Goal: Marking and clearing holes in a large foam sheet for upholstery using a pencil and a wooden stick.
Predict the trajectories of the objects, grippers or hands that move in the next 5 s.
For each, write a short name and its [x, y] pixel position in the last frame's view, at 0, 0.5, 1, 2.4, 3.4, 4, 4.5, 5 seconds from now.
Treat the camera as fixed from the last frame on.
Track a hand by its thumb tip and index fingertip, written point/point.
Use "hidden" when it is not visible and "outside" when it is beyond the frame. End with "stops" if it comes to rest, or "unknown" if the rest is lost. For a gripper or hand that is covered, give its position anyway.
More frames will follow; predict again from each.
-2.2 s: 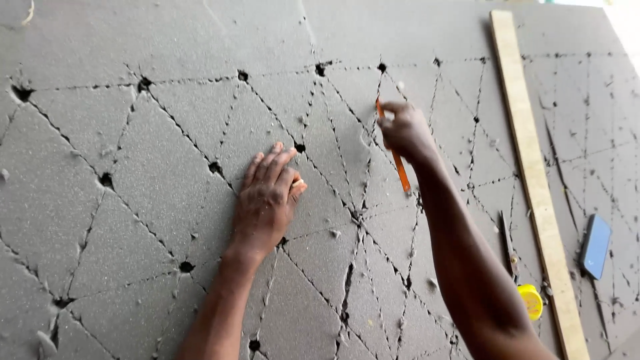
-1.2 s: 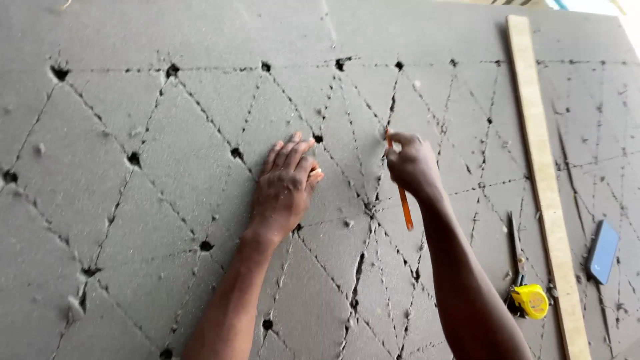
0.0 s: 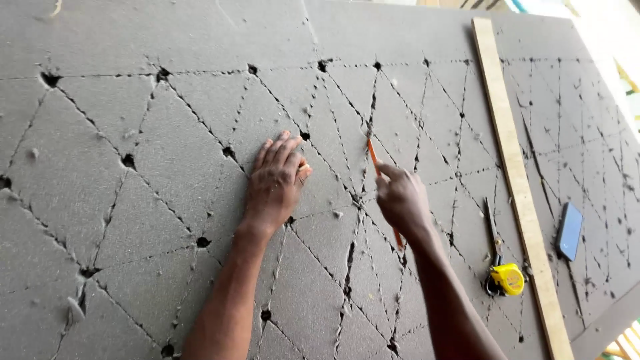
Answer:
orange hacksaw blade: [385, 193] [378, 200] [376, 213] [375, 287] [333, 163] [449, 304] outside outside
small tan chalk-like stub: [304, 167] [308, 164] [307, 163] [307, 160] [304, 160] [382, 220] [445, 269] [445, 269]
left hand: [311, 167]/[300, 168] [312, 165]/[302, 169] [313, 166]/[302, 168] [309, 167]/[305, 151] [308, 162]/[301, 164] [355, 216]/[349, 220] [429, 359]/[418, 340] outside
right hand: [372, 182]/[367, 170] [369, 186]/[364, 170] [368, 194]/[362, 181] [366, 263]/[361, 245] [331, 162]/[334, 131] [451, 327]/[440, 298] outside outside

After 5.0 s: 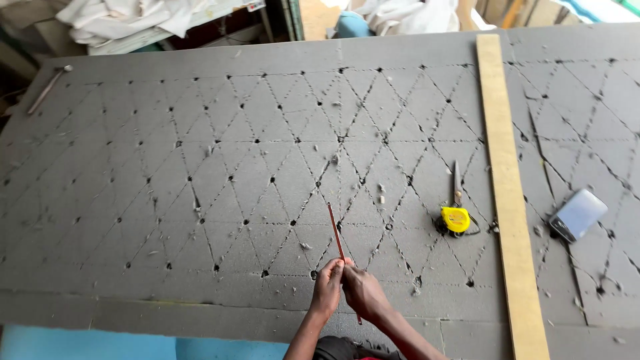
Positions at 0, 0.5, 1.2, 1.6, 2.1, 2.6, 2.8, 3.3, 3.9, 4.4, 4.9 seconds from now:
orange hacksaw blade: [344, 262] [322, 239] [307, 99] [317, 86] [320, 83] [323, 88] [324, 88] [320, 87] [316, 90] [312, 93] [314, 96]
left hand: [341, 262]/[352, 262] [315, 231]/[328, 237] [302, 105]/[303, 90] [320, 87]/[320, 83] [320, 84]/[321, 82] [324, 89]/[326, 88] [324, 90]/[326, 91] [327, 81]/[327, 88] [321, 83]/[323, 88] [322, 86]/[323, 93] [320, 89]/[321, 94]
right hand: [346, 276]/[338, 270] [323, 260]/[320, 259] [413, 111]/[412, 105] stops

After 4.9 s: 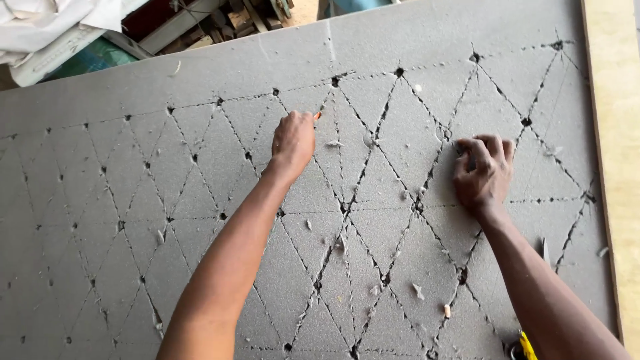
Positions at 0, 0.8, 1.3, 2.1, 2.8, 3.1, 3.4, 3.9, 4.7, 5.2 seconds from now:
orange hacksaw blade: [295, 143] [290, 160] [288, 169] [275, 183] [273, 194] [264, 202] [264, 201] [259, 218] [262, 225] [255, 234]
left hand: [303, 130]/[307, 136] [296, 151]/[303, 152] [292, 158]/[296, 166] [284, 174]/[290, 176] [277, 182]/[286, 180] [270, 196]/[274, 188] [276, 191]/[277, 192] [265, 216]/[272, 204] [267, 216]/[274, 205] [264, 229]/[267, 219]

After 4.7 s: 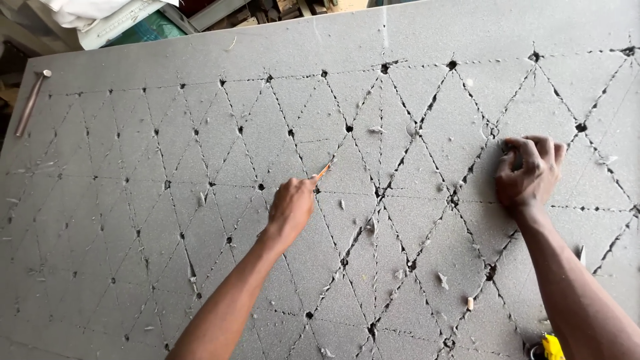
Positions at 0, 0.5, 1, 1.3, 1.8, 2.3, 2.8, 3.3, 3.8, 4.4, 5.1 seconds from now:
orange hacksaw blade: [299, 198] [292, 205] [282, 213] [284, 216] [274, 230] [251, 264] [249, 358] [250, 332] [255, 318] [255, 319] [261, 313]
left hand: [305, 190]/[312, 181] [300, 202]/[303, 193] [290, 213]/[293, 206] [294, 213]/[298, 204] [278, 231]/[285, 225] [253, 270]/[260, 254] outside/[265, 359] outside outside stops
right hand: [512, 152]/[506, 144] [511, 154]/[506, 145] [511, 157]/[506, 147] [511, 156]/[506, 148] [512, 159]/[506, 151] [516, 165]/[508, 152] outside [247, 337]/[251, 332] [254, 323]/[258, 323] [256, 323]/[256, 326] [261, 320]/[260, 324]

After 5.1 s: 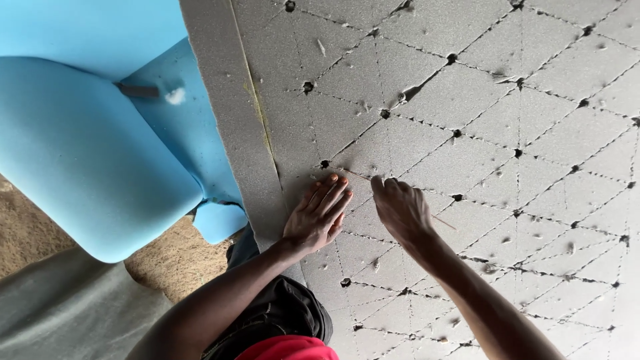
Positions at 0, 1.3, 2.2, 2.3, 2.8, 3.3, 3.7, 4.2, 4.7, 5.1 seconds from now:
orange hacksaw blade: [398, 197] [424, 206] [460, 208] [454, 203] [467, 208] [474, 208] [510, 223] [522, 227] [519, 225] [526, 225]
right hand: [389, 197]/[382, 195] [414, 201]/[402, 199] [448, 205]/[434, 194] [443, 200]/[429, 189] [451, 205]/[441, 195] [455, 205]/[446, 197] [493, 221]/[484, 210] [501, 223]/[492, 214] stops

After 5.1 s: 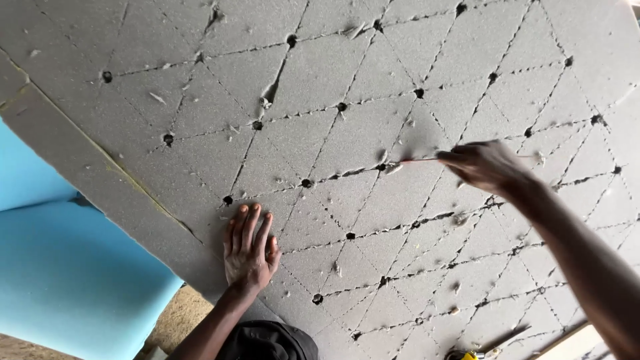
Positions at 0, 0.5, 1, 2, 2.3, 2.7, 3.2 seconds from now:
orange hacksaw blade: [470, 158] [471, 155] [481, 152] [504, 147] [518, 144] [524, 149] [506, 141]
right hand: [446, 163]/[433, 157] [445, 159]/[429, 156] [455, 157]/[439, 152] [487, 148]/[469, 144] [512, 148]/[493, 141] [515, 156]/[498, 146] [493, 155]/[474, 143]

